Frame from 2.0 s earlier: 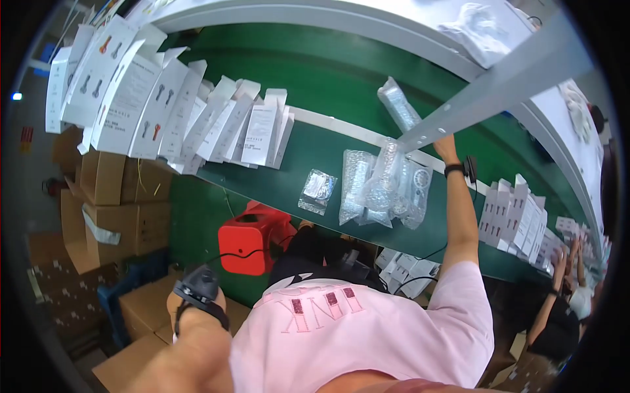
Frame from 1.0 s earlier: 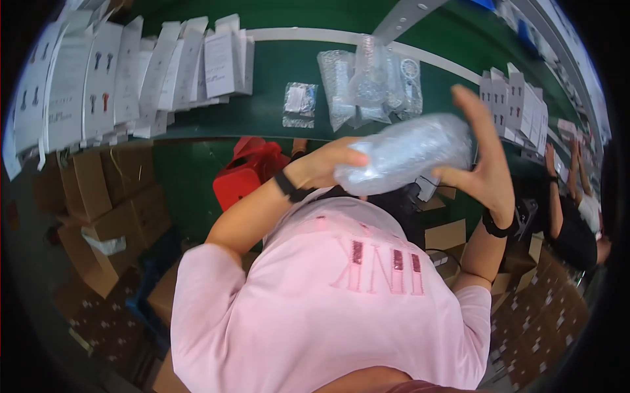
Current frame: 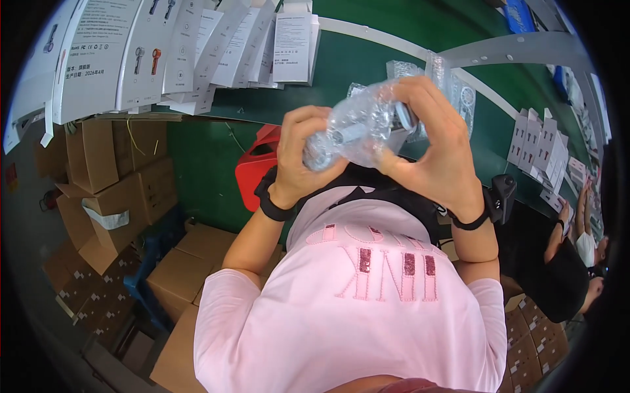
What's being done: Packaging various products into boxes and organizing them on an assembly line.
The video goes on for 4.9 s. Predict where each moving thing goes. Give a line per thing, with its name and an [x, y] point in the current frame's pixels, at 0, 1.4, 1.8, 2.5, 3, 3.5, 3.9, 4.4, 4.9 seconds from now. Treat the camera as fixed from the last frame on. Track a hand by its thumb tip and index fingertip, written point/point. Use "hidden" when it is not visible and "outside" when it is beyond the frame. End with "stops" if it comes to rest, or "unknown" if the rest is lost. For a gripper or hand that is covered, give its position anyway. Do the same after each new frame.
bubble-wrapped light blue fan: [356, 128] [374, 123] [390, 59] outside hidden hidden hidden hidden hidden
white product box: [291, 47] [291, 47] [291, 47] [296, 44] [361, 85] [285, 118] [312, 101] [339, 57] [347, 67]
small clear accessory bag: [356, 90] [356, 90] [356, 90] [356, 90] [356, 99] [355, 107] [339, 66] hidden hidden
left hand: [346, 155]/[333, 126] [354, 161]/[381, 133] [311, 107]/[313, 92] [323, 76]/[273, 52] [342, 124]/[291, 85] [300, 163]/[260, 135] [316, 146]/[284, 111] [347, 86]/[329, 57] [449, 157]/[455, 119]
right hand: [378, 149]/[388, 105] [400, 132]/[454, 51] [422, 51]/[414, 53] outside [416, 35]/[423, 15] [355, 124]/[360, 91] [340, 81]/[341, 60] [515, 173]/[531, 174] [536, 149]/[550, 161]

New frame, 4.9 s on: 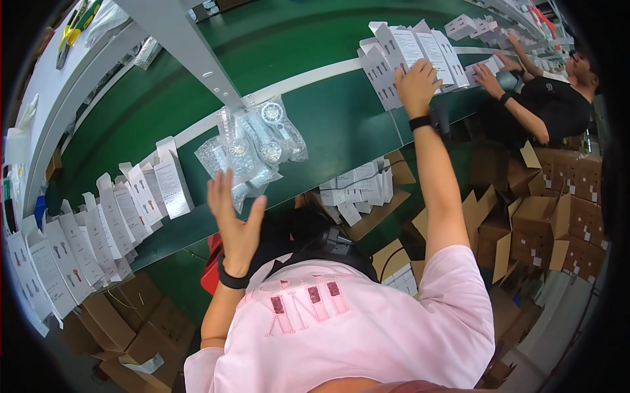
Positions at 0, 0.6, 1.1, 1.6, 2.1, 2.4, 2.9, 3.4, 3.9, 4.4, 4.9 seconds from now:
white product box: [411, 54] [369, 150] [225, 227] [225, 224] [223, 225] [220, 228] [196, 226] [196, 237] [229, 253] [227, 253] [192, 277]
bubble-wrapped light blue fan: [217, 162] [217, 162] [217, 162] [217, 162] [238, 168] [237, 155] [245, 144] [192, 170] [179, 205] [210, 212] [197, 276]
bubble-wrapped light blue fan: hidden hidden hidden hidden hidden hidden hidden hidden hidden [107, 175] [125, 130]
left hand: [260, 200]/[230, 171] [377, 204]/[323, 121] [217, 229]/[192, 206] [214, 209]/[213, 203] [200, 212]/[219, 207] [198, 215]/[217, 202] [188, 240]/[192, 204] [183, 249]/[186, 210] [194, 224]/[222, 222] [202, 230]/[218, 211] [176, 296]/[180, 275]
right hand: [398, 69]/[424, 62] [359, 176]/[401, 133] [332, 148]/[331, 122] [230, 133]/[228, 120] [228, 158]/[237, 139] [233, 131]/[237, 128] [249, 91]/[247, 91] [244, 18]/[170, 64] [184, 129]/[185, 133] [235, 251]/[230, 238] [133, 145]/[133, 122]

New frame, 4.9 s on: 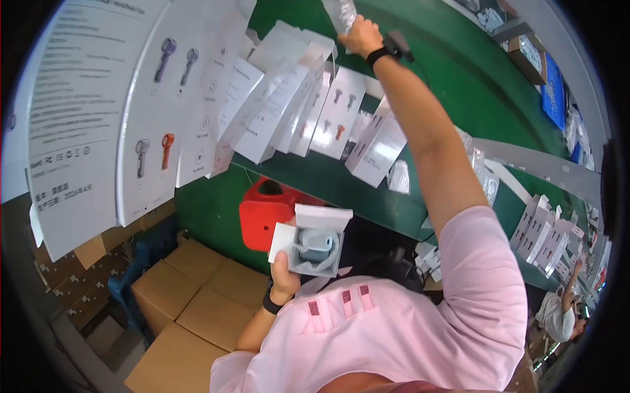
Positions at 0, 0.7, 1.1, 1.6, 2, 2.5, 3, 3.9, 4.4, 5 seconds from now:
white product box: [315, 246] [339, 236] [388, 251] [437, 294] [442, 299] [455, 303] [465, 300] [494, 233] [500, 247] [500, 247]
bubble-wrapped light blue fan: [316, 246] [339, 221] [398, 229] hidden hidden hidden hidden hidden hidden hidden
small white accessory packet: [399, 177] [399, 177] [460, 189] [473, 264] hidden hidden hidden hidden hidden hidden
bubble-wrapped light blue fan: [341, 14] [434, 143] [432, 153] [430, 164] [430, 164] [430, 164] [430, 164] [430, 164] [430, 164] hidden
left hand: [275, 251]/[291, 226] [297, 217]/[324, 192] [353, 223]/[382, 187] [454, 240]/[464, 250] [450, 296]/[459, 224] [449, 301]/[467, 259] [470, 300]/[485, 266] [418, 228]/[406, 196] [403, 191]/[382, 151] [274, 237]/[264, 219]
right hand: [338, 36]/[358, 18] [407, 171]/[432, 146] [476, 182]/[474, 181] [486, 254]/[490, 247] [474, 301]/[468, 285] [488, 314]/[489, 279] [471, 308]/[498, 274] [502, 229]/[514, 214] [497, 234]/[502, 218] [426, 286]/[427, 272]

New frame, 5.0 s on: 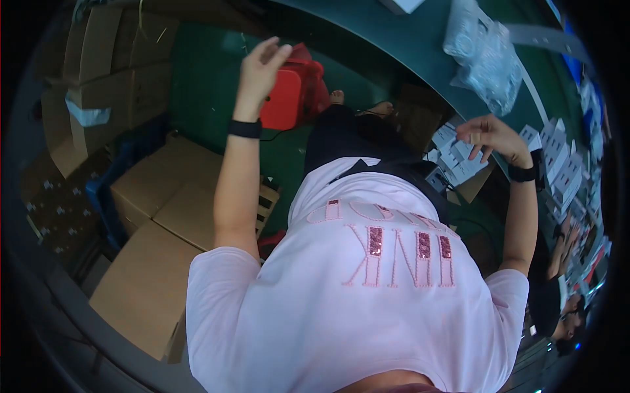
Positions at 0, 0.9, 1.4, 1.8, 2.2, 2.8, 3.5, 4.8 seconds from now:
black phone-like device: hidden hidden hidden [332, 10] [332, 10] [337, 32] [313, 76] hidden
left hand: [289, 48]/[278, 39] [393, 178]/[390, 147] [378, 176]/[377, 156] [390, 151]/[394, 145] [380, 111]/[380, 114] [375, 103]/[374, 106] [369, 137]/[368, 141] [407, 114]/[394, 119]
right hand: [465, 137]/[460, 133] [409, 157]/[403, 151] [403, 114]/[399, 119] [344, 45]/[363, 35] [340, 31]/[346, 16] [346, 29]/[348, 29] [340, 69]/[341, 62] [470, 151]/[469, 138]

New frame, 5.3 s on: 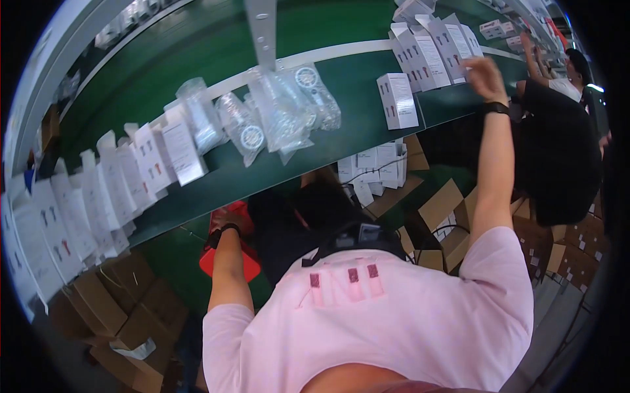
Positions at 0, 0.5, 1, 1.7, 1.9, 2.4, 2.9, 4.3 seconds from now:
white product box: [398, 100] [401, 98] [423, 99] [415, 84] stops
white product box: [413, 10] [413, 10] [413, 10] [407, 2] [403, 5] [349, 48] [347, 63] [270, 156]
left hand: [243, 208]/[228, 202] [319, 208]/[319, 189] [322, 203]/[317, 201] [349, 166]/[348, 168] [300, 224]/[298, 228] [245, 211]/[231, 221] [214, 236]/[217, 232] [265, 148]/[258, 112]
right hand: [482, 57]/[469, 62] [395, 110]/[417, 98] [405, 110]/[431, 103] [389, 8]/outside [400, 6]/[401, 5] [366, 78]/[356, 71] [359, 91]/[354, 85] [362, 80]/[358, 79]

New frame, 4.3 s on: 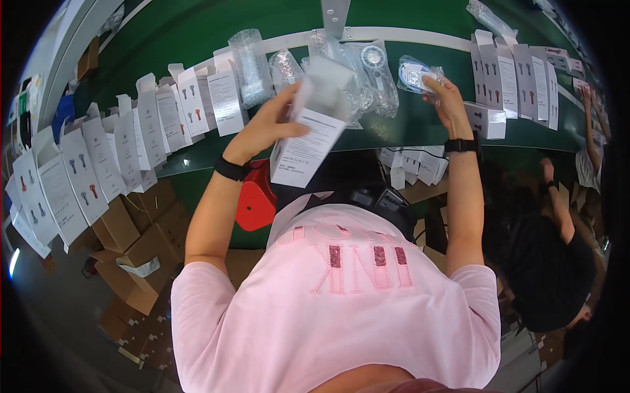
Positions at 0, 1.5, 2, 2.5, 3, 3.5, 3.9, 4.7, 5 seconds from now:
white product box: [310, 138] hidden hidden [393, 94] stops
bubble-wrapped light blue fan: [379, 77] [481, 160] [381, 158] [394, 181] [433, 134] outside outside hidden hidden
bubble-wrapped light blue fan: [490, 20] [490, 20] [490, 20] [490, 20] [490, 20] [490, 20] [490, 20] outside [432, 87]
left hand: [306, 130]/[308, 87] [430, 157]/[467, 85] [373, 179]/[370, 131] [387, 206]/[399, 178] [368, 134]/[366, 96] [306, 162]/[302, 145] [299, 167]/[294, 154] [392, 139]/[347, 63] [394, 140]/[372, 75]
right hand: [425, 77]/[421, 74] [506, 123]/[496, 122] [410, 205]/[401, 192] [452, 140]/[462, 113] [456, 122]/[449, 106] outside outside [418, 19]/[412, 2] [449, 125]/[530, 32]

